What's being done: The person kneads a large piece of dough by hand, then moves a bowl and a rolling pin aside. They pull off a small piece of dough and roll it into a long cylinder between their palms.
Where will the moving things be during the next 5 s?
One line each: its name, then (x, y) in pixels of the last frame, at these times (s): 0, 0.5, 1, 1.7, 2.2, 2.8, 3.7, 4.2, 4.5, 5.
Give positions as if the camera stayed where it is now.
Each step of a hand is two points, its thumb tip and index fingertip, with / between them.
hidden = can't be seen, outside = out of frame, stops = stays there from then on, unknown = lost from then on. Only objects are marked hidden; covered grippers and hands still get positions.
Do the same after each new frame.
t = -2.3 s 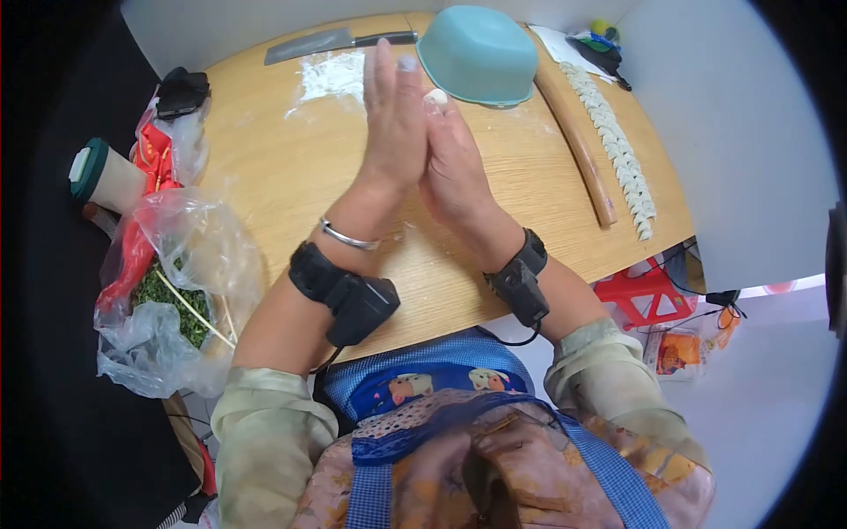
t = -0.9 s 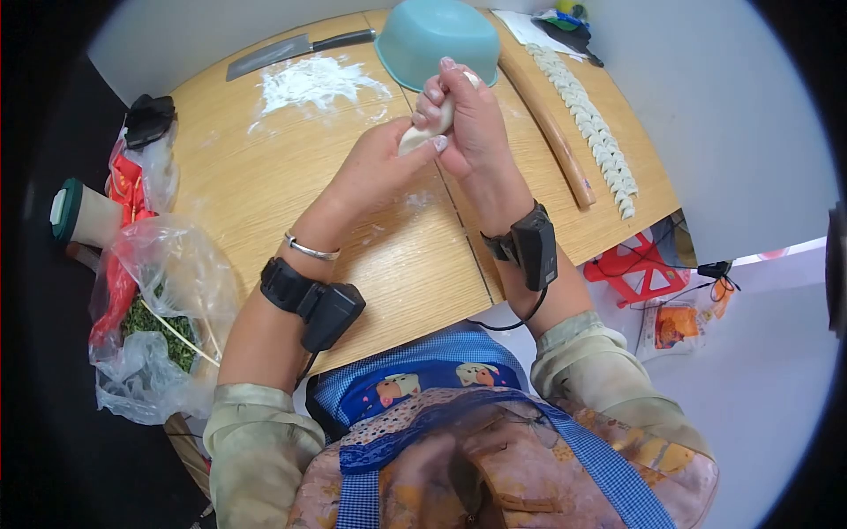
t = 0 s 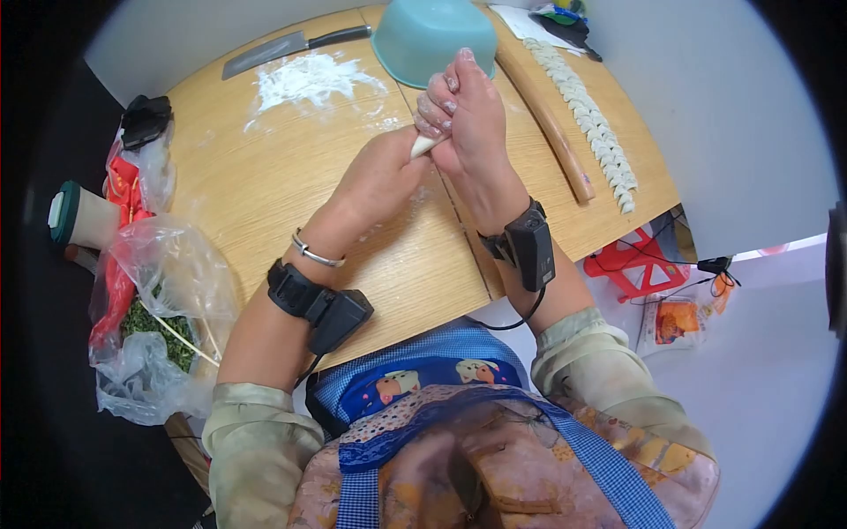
white dough piece: (423, 143) (411, 97) (430, 118) (455, 122) (440, 99) (421, 37) (281, 92) (305, 73) (340, 108) (419, 19)
left hand: (429, 159)/(431, 148) (418, 113)/(426, 134) (430, 126)/(431, 152) (440, 140)/(433, 166) (419, 100)/(432, 97) (401, 81)/(408, 30) (252, 28)/outside (278, 24)/(321, 5) (281, 22)/(331, 21) (323, 23)/(358, 32)
right hand: (463, 51)/(456, 83) (420, 63)/(402, 74) (445, 63)/(440, 76) (507, 51)/(497, 69) (479, 47)/(437, 46) outside (295, 189)/(301, 68) (308, 130)/(315, 43) (320, 134)/(326, 70) outside

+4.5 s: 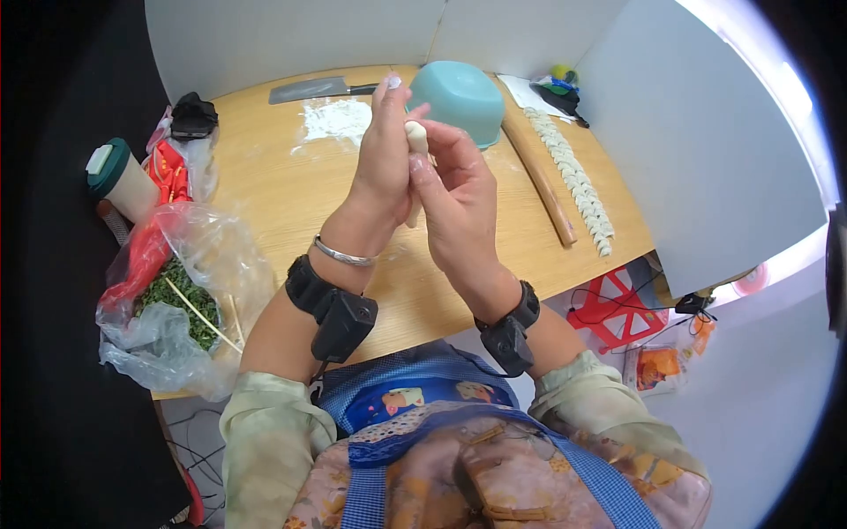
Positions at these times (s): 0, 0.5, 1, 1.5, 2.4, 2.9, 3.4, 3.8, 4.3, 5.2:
white dough piece: (417, 145) (472, 96) (436, 128) (424, 100) (374, 146) (405, 129) (423, 122) (453, 130) (472, 146) (411, 252)
left hand: (393, 76)/(406, 81) (410, 84)/(427, 95) (424, 82)/(462, 77) (391, 78)/(421, 56) (358, 71)/(376, 63) (376, 69)/(391, 58) (397, 75)/(407, 69) (432, 84)/(452, 92) (451, 157)/(449, 172) (400, 240)/(398, 201)
right hand: (412, 157)/(415, 118) (527, 77)/(533, 70) (507, 74)/(480, 69) (436, 65)/(427, 40) (396, 176)/(383, 111) (415, 140)/(411, 89) (433, 119)/(407, 89) (508, 91)/(474, 80) (519, 108)/(501, 105) (414, 253)/(410, 208)

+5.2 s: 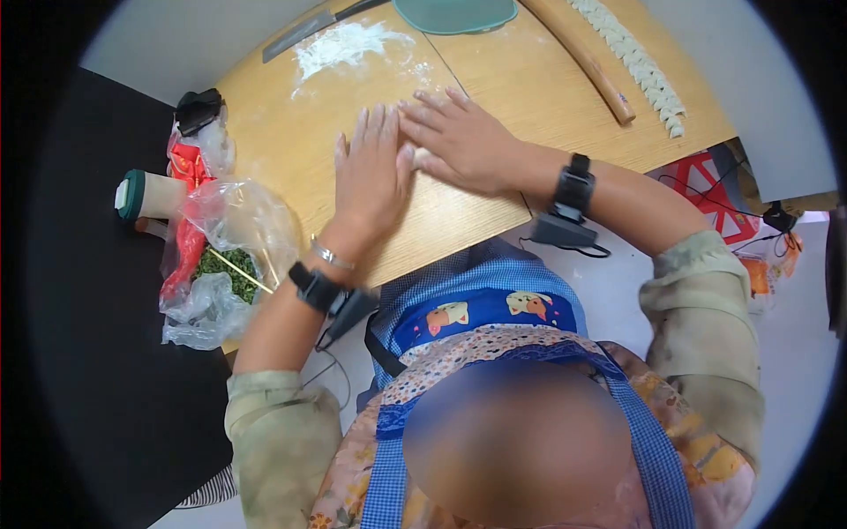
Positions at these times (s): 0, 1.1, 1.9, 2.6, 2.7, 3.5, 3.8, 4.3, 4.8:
white dough piece: (417, 159) (386, 156) (391, 144) (379, 135) (379, 135) (397, 165) (399, 170) (389, 139) (380, 131)
left hand: (402, 149)/(390, 109) (361, 113)/(345, 90) (358, 139)/(347, 118) (342, 96)/(331, 78) (348, 82)/(333, 68) (384, 168)/(371, 133) (385, 172)/(371, 139) (367, 131)/(349, 103) (362, 120)/(346, 101)
right hand: (418, 159)/(403, 112) (363, 126)/(361, 91) (420, 141)/(411, 123) (377, 80)/(386, 68) (364, 81)/(373, 68) (410, 181)/(391, 133) (418, 201)/(403, 148) (401, 159)/(389, 110) (389, 144)/(383, 103)

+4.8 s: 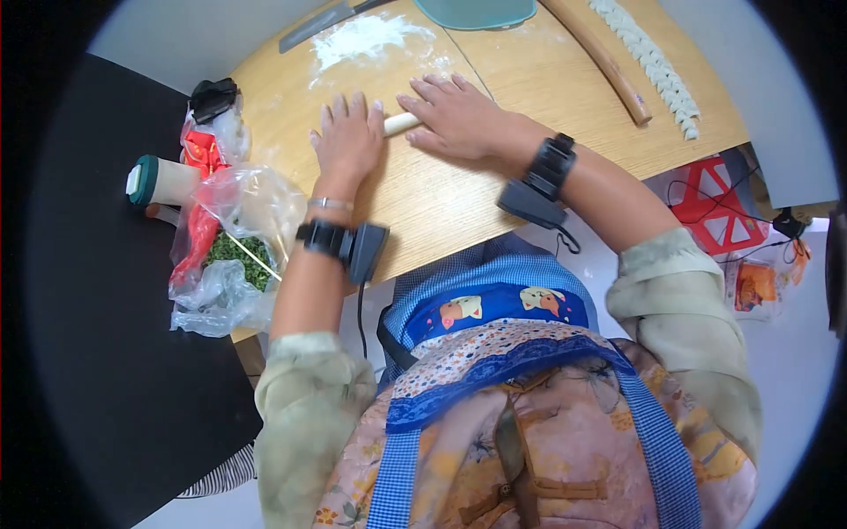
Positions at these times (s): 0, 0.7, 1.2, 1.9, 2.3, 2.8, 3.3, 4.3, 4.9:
white dough piece: (400, 123) (393, 115) (404, 146) (411, 139) (409, 132) (412, 183) (402, 131) (383, 95) (358, 122)
left hand: (382, 111)/(366, 92) (373, 97)/(354, 82) (386, 163)/(377, 126) (349, 156)/(340, 153) (382, 89)/(361, 72) (407, 196)/(391, 155) (386, 98)/(365, 74) (355, 88)/(369, 82) (270, 102)/(280, 114)
right hand: (409, 135)/(404, 95) (398, 127)/(397, 86) (428, 158)/(413, 117) (464, 102)/(470, 95) (395, 96)/(404, 78) (441, 209)/(411, 156) (402, 128)/(392, 92) (383, 95)/(374, 101) (380, 126)/(381, 122)

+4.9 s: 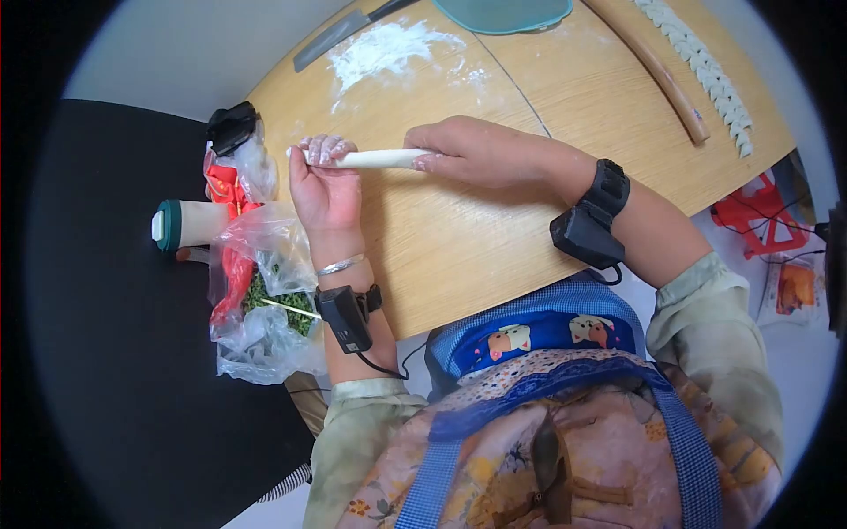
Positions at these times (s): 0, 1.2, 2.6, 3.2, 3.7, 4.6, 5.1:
white dough piece: (390, 159) (385, 180) (381, 184) (408, 165) (438, 144) (455, 199) (474, 192)
left hand: (288, 143)/(301, 156) (267, 148)/(288, 177) (264, 158)/(279, 190) (256, 161)/(273, 169) (434, 161)/(426, 150) (421, 220)/(408, 218) (474, 205)/(460, 189)
right hand: (415, 169)/(416, 160) (395, 196)/(417, 206) (406, 196)/(433, 207) (421, 171)/(449, 181) (464, 146)/(466, 132) (496, 207)/(513, 184) (504, 201)/(515, 190)

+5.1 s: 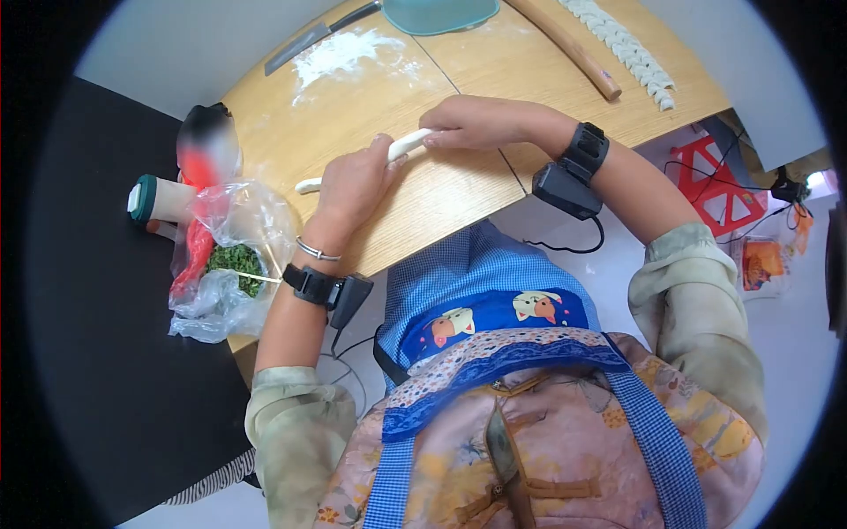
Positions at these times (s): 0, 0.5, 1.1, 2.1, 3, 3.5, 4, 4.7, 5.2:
white dough piece: (401, 147) (415, 134) (416, 133) (373, 54) (385, 65) (305, 30) (327, 17) outside (315, 20)
left hand: (402, 160)/(390, 148) (415, 156)/(403, 151) (429, 146)/(427, 134) (367, 42)/(383, 53) (365, 51)/(391, 70) (253, 14)/outside (279, 11)/outside (357, 12)/(377, 27) (287, 12)/outside
right hand: (424, 147)/(436, 144) (425, 116)/(424, 114) (426, 124)/(418, 117) (382, 35)/(352, 64) (390, 30)/(350, 60) (280, 7)/(271, 6) outside/(289, 8) outside outside

